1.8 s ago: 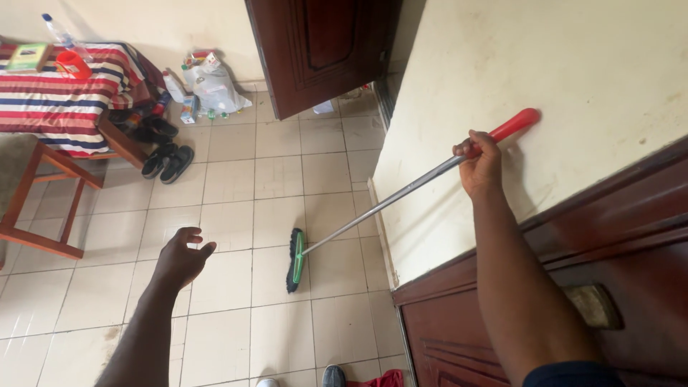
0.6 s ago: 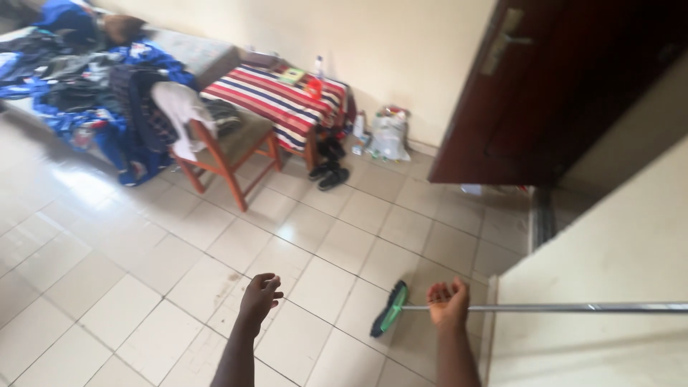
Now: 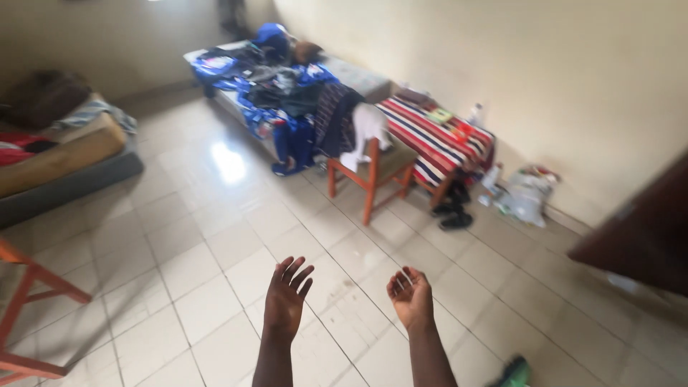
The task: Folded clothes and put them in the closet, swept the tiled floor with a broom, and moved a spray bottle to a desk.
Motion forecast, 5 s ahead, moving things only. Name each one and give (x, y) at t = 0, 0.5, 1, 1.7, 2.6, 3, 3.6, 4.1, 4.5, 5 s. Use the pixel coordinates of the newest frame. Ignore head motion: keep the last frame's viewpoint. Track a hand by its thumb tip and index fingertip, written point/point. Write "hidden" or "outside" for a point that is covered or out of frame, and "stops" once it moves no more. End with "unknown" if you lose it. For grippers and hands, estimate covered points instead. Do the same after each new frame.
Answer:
left hand: (278, 268)/(293, 258) (152, 258)/(176, 244) (91, 189)/(114, 182) (113, 109)/(132, 108) (127, 53)/(141, 55) (130, 45)/(141, 45) (142, 22)/(151, 21) (150, 23)/(158, 24) (178, 17)/(186, 19) (196, 27)/(202, 31)
right hand: (411, 272)/(405, 273) (290, 218)/(284, 219) (209, 172)/(204, 173) (205, 111)/(202, 112) (199, 65)/(198, 67) (196, 59)/(195, 60) (204, 45)/(204, 48) (218, 41)/(217, 43) (235, 53)/(235, 56) (245, 85)/(249, 87)

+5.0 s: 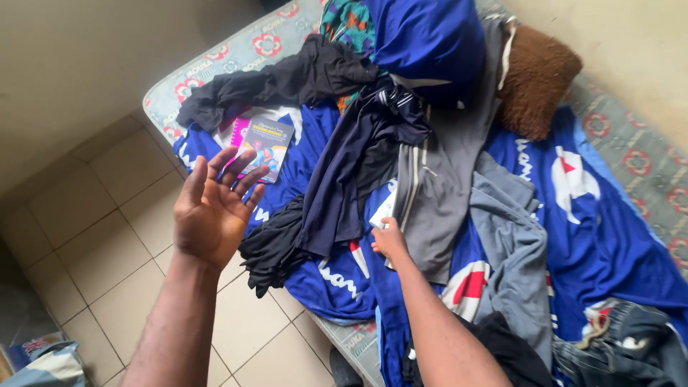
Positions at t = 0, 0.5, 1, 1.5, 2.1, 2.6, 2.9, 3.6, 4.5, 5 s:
white spray bottle: (385, 209) (387, 212) (382, 202) (274, 185) hidden hidden hidden hidden hidden hidden
left hand: (196, 158)/(233, 148) (228, 186)/(254, 178) (223, 204)/(250, 195) (36, 341)/(100, 297) unknown
right hand: (373, 231)/(379, 221) (377, 220)/(392, 220) (379, 219)/(378, 220) (319, 232)/(309, 202) outside unknown

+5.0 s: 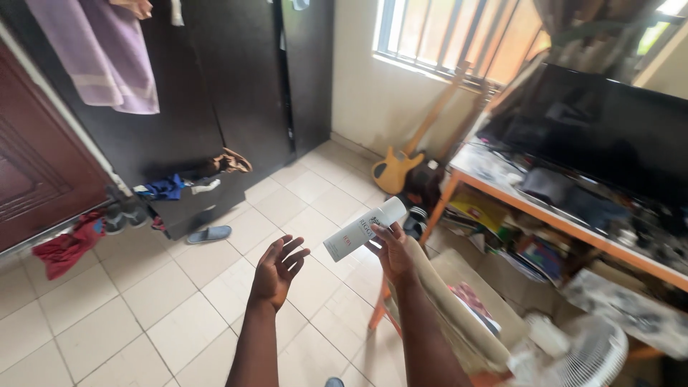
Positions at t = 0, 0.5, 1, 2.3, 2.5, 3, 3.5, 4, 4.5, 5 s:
white spray bottle: (364, 229) (354, 138) (408, 115) (488, 118) (486, 128) (480, 142) (487, 145) (487, 145) hidden hidden
left hand: (278, 240)/(290, 238) (284, 161)/(293, 163) (354, 123)/(361, 126) (425, 101)/(431, 106) (420, 106)/(424, 112) (414, 110)/(417, 116) (397, 102)/(401, 106) (296, 97)/(301, 100) (150, 185)/(152, 179) (113, 316)/(103, 315)
right hand: (375, 227)/(376, 217) (362, 145)/(364, 139) (418, 128)/(424, 127) (484, 134)/(500, 133) (480, 146)/(496, 143) (469, 163)/(487, 157) (448, 166)/(451, 169) (367, 93)/(360, 92) (217, 117)/(207, 121) (108, 211)/(101, 221)

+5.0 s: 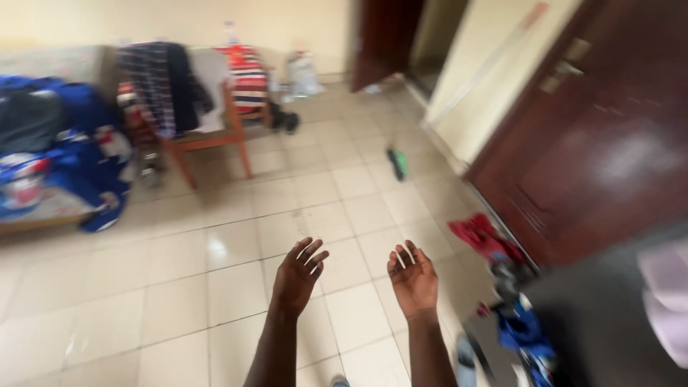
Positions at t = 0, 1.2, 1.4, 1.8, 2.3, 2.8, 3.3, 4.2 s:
left hand: (298, 246)/(311, 240) outside/(3, 251) outside outside outside outside outside outside
right hand: (419, 249)/(408, 243) (130, 175)/(121, 179) (91, 179)/(82, 184) outside outside outside outside outside

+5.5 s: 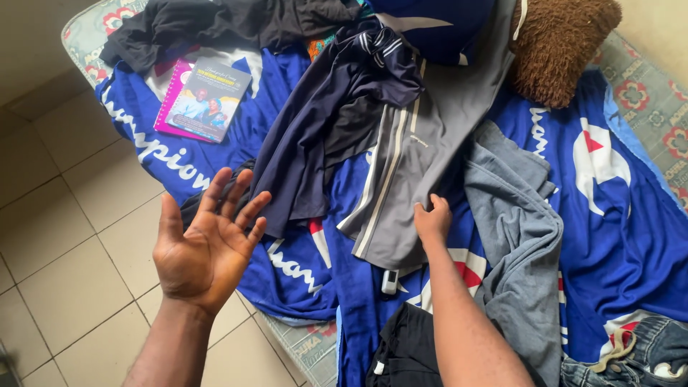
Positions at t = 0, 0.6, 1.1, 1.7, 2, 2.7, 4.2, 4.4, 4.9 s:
grey track pants with white stripes: (430, 145) (434, 145) (438, 127) (500, 15) outside hidden hidden hidden hidden
left hand: (161, 193)/(230, 170) (169, 192)/(238, 172) (131, 193)/(213, 173) unknown
right hand: (417, 204)/(429, 196) (406, 214)/(414, 221) (421, 171)/(423, 172) outside outside unknown

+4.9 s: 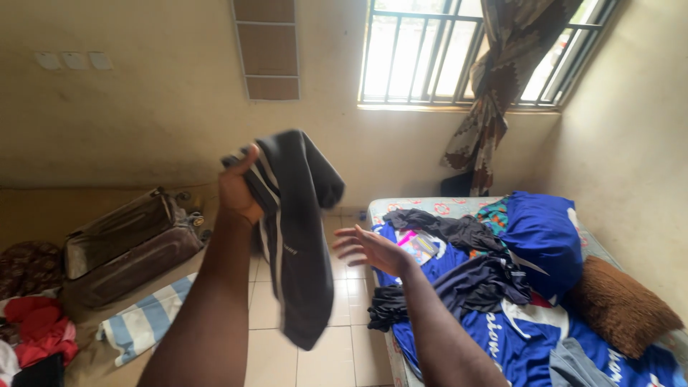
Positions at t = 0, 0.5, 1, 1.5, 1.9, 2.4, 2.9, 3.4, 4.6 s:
grey track pants with white stripes: (296, 231) (285, 262) (281, 262) (272, 266) (290, 265) (282, 276) (294, 262) (295, 222) (269, 246)
left hand: (252, 146)/(267, 145) (242, 182)/(260, 187) (248, 189)/(260, 193) (248, 207)/(257, 211) (254, 220)/(251, 225) (260, 247)/(258, 227) (241, 219)/(253, 207) (252, 142)/(236, 126) (242, 183)/(255, 190)
right hand: (355, 227)/(334, 235) (357, 201)/(340, 206) (324, 199)/(313, 202) (326, 191)/(324, 192) (328, 206)/(348, 190) (330, 234)/(335, 221) (333, 208)/(335, 207) (340, 177)/(343, 155) (328, 225)/(314, 222)

